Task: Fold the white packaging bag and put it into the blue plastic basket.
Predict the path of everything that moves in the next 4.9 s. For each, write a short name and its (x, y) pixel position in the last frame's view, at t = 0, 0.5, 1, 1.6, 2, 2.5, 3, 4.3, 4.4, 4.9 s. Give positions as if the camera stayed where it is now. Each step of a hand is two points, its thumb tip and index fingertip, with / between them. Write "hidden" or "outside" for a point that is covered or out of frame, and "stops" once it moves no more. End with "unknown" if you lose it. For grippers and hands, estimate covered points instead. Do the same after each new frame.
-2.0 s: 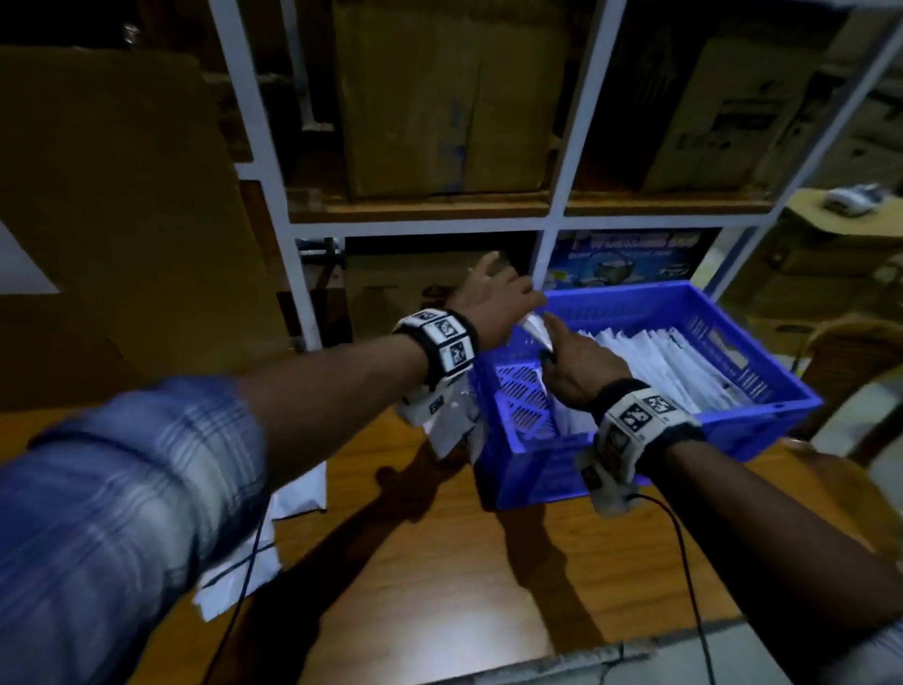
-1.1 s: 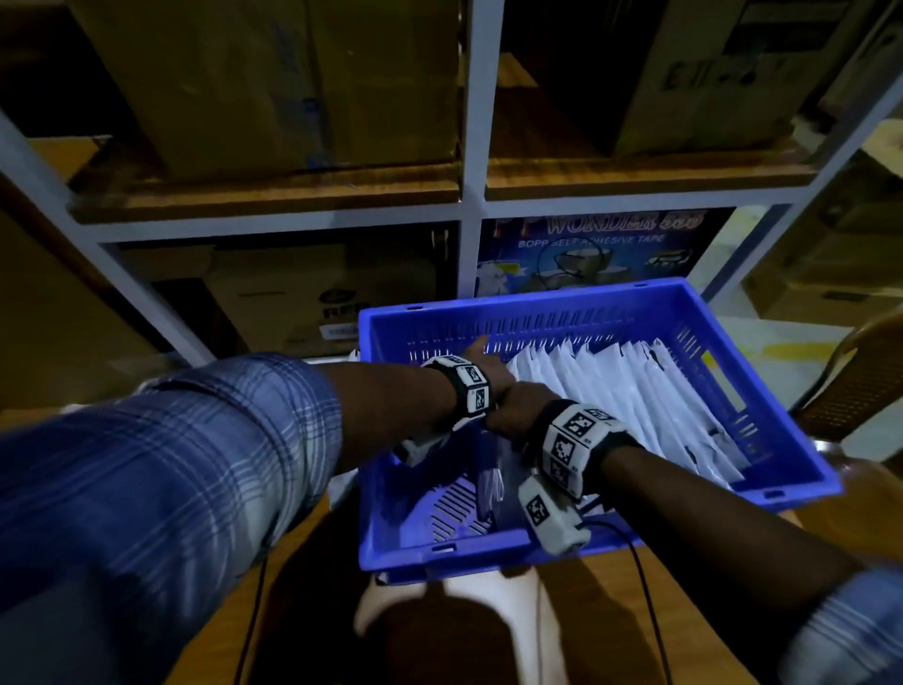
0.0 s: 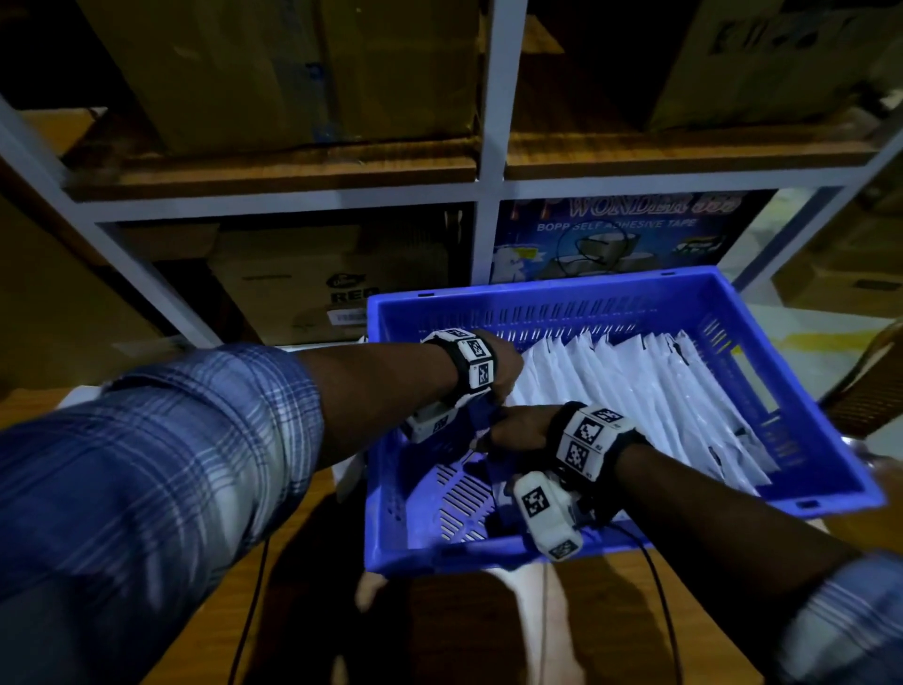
white packaging bag: (511, 417) (512, 414) (501, 424) (454, 452) stops
white packaging bag: (28, 593) (28, 593) (28, 593) (28, 593) (28, 593) (27, 597) (84, 560) outside outside outside
left hand: (483, 408)/(487, 395) (465, 412)/(474, 401) (447, 402)/(476, 390) (320, 438)/(329, 358) (141, 629)/(141, 547) (12, 615)/(28, 538) (13, 598)/(65, 503) outside/(186, 655) outside/(191, 652) outside/(210, 644)
right hand: (477, 444)/(486, 434) (477, 440)/(486, 431) (477, 431)/(480, 443) (332, 458)/(370, 373) (138, 629)/(161, 526) (4, 651)/(49, 564) (53, 608)/(75, 533) outside/(212, 650) outside/(218, 647) outside/(219, 642)

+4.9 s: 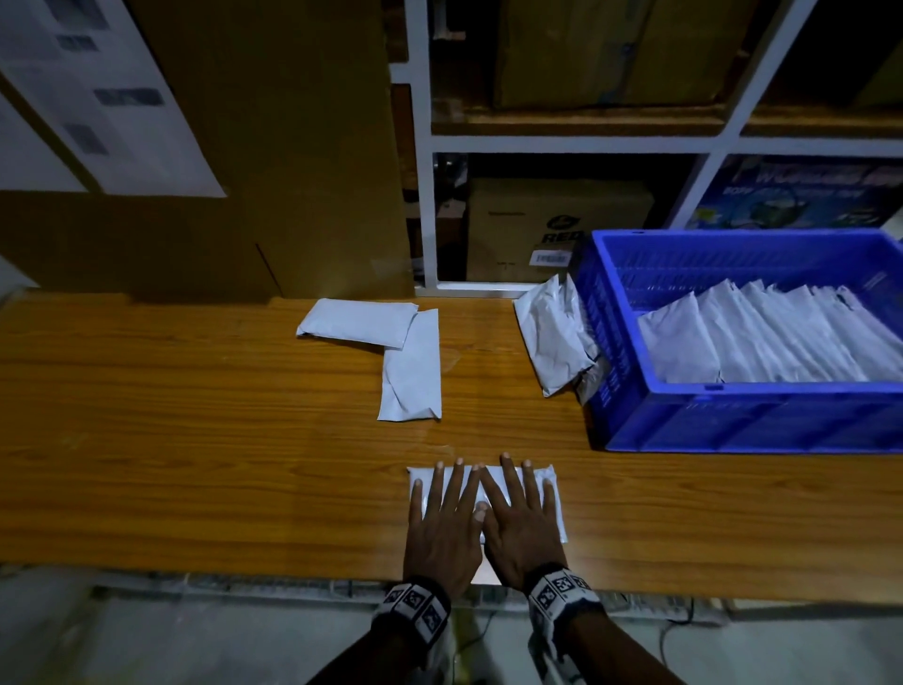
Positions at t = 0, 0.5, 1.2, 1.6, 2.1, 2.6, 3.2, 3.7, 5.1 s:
left hand: (477, 507)/(472, 471) (475, 510)/(471, 470) (481, 520)/(479, 478) (478, 517)/(475, 471) (482, 517)/(477, 473) (484, 514)/(480, 470) (478, 514)/(471, 473) (479, 500)/(459, 449) (484, 515)/(475, 477)
right hand: (487, 505)/(484, 467) (494, 514)/(491, 473) (497, 512)/(490, 471) (495, 514)/(492, 472) (506, 528)/(492, 473) (499, 511)/(496, 471) (496, 512)/(492, 459) (505, 484)/(493, 461) (496, 515)/(490, 475)

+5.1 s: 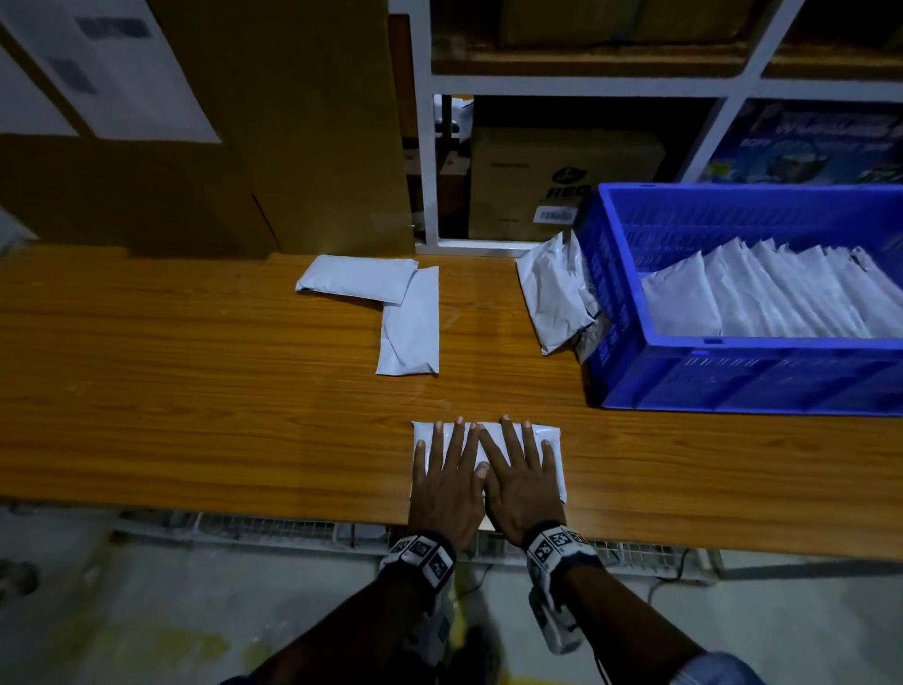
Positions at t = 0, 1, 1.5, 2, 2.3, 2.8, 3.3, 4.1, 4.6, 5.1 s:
white packaging bag: (487, 460) (488, 457) (488, 458) (486, 457) (485, 459) (486, 456) (486, 458) (480, 446) (478, 413) (540, 259)
left hand: (478, 465)/(471, 430) (483, 459)/(476, 422) (482, 468)/(478, 430) (485, 464)/(472, 421) (473, 469)/(463, 427) (474, 465)/(464, 426) (480, 478)/(465, 427) (485, 468)/(467, 410) (441, 442)/(458, 383) (493, 262)/(536, 201)
right hand: (490, 465)/(485, 428) (495, 459)/(495, 422) (500, 461)/(495, 424) (499, 463)/(499, 425) (499, 463)/(499, 424) (496, 465)/(494, 427) (495, 466)/(493, 426) (491, 474)/(482, 419) (510, 425)/(471, 384) (584, 294)/(556, 222)

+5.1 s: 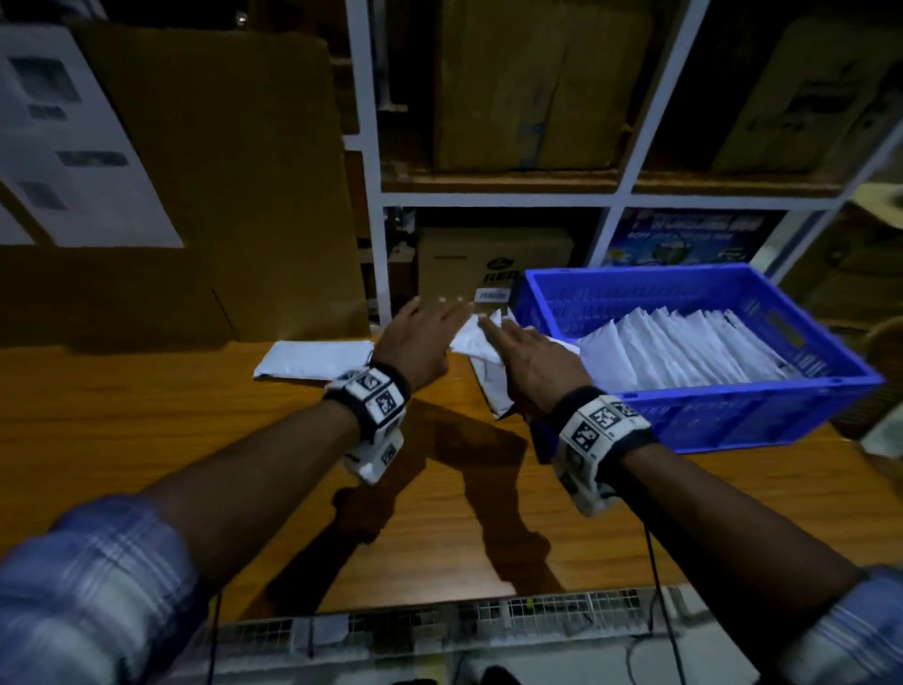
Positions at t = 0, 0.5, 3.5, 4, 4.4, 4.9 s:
white packaging bag: (483, 340) (619, 294) (604, 351) (590, 357) stops
white packaging bag: (495, 384) (495, 384) (495, 384) (495, 384) (495, 384) (492, 344)
left hand: (444, 344)/(474, 293) (599, 271)/(615, 271) (606, 302)/(605, 301) (499, 385)/(492, 347) (446, 424)/(443, 387) (467, 370)/(475, 341)
right hand: (521, 366)/(492, 309) (629, 314)/(624, 299) (611, 307)/(611, 314) (504, 380)/(509, 336) (452, 422)/(461, 382) (478, 381)/(489, 356)

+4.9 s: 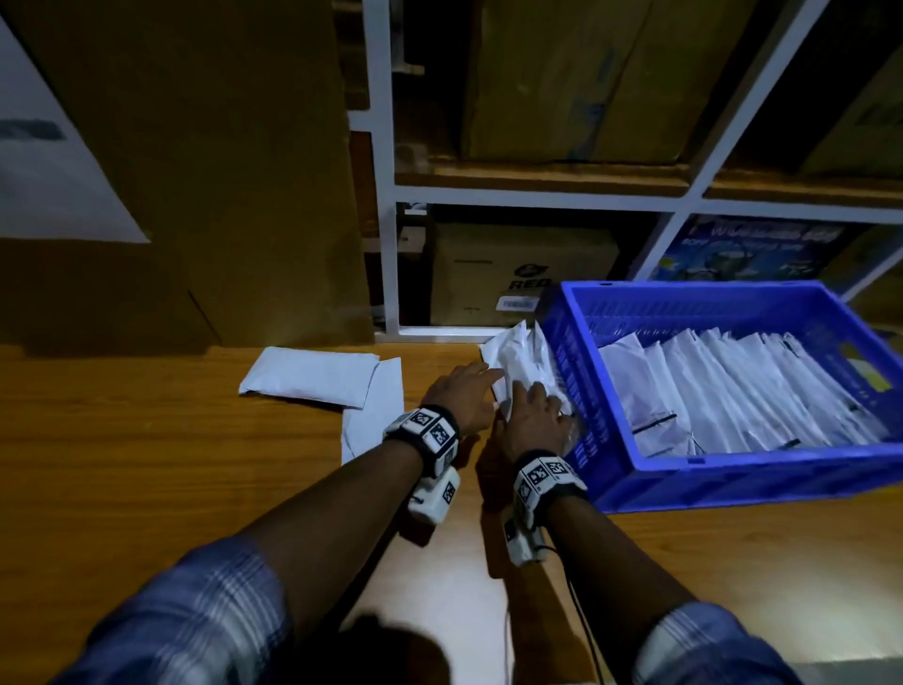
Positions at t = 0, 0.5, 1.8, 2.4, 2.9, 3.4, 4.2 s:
white packaging bag: (521, 370) (516, 381) (487, 588) stops
left hand: (492, 405)/(501, 367) (484, 380)/(498, 354) (444, 626)/(466, 552) (465, 602)/(458, 549) (460, 600)/(459, 547) (469, 600)/(465, 545) (484, 606)/(480, 553)
right hand: (504, 416)/(518, 385) (497, 441)/(514, 364) (479, 625)/(478, 553) (487, 605)/(488, 553) (482, 604)/(477, 551) (482, 605)/(472, 549) (503, 595)/(498, 544)

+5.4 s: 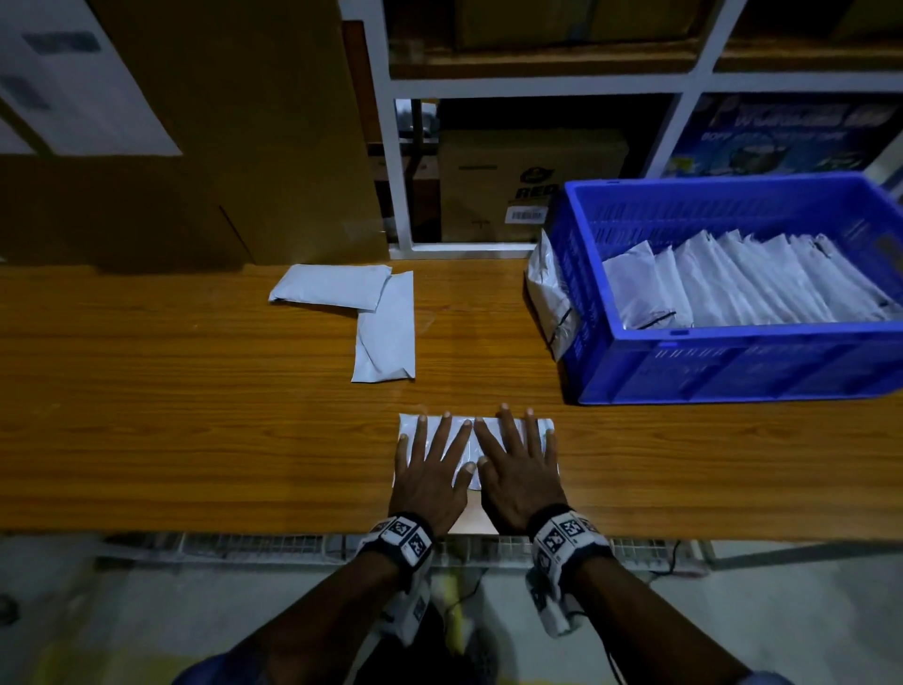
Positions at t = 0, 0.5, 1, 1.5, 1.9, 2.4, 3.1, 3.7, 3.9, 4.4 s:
white packaging bag: (476, 452) (476, 452) (475, 451) (475, 452) (470, 452) (468, 430) (479, 467) stops
left hand: (464, 463)/(463, 424) (462, 465)/(458, 424) (465, 466)/(459, 425) (468, 471)/(460, 426) (471, 467)/(455, 420) (438, 438)/(440, 413) (465, 473)/(458, 427) (466, 468)/(466, 430) stops
right hand: (485, 460)/(482, 419) (474, 469)/(473, 426) (485, 460)/(482, 422) (484, 461)/(480, 422) (493, 465)/(486, 409) (501, 426)/(497, 407) (482, 476)/(485, 436) stops

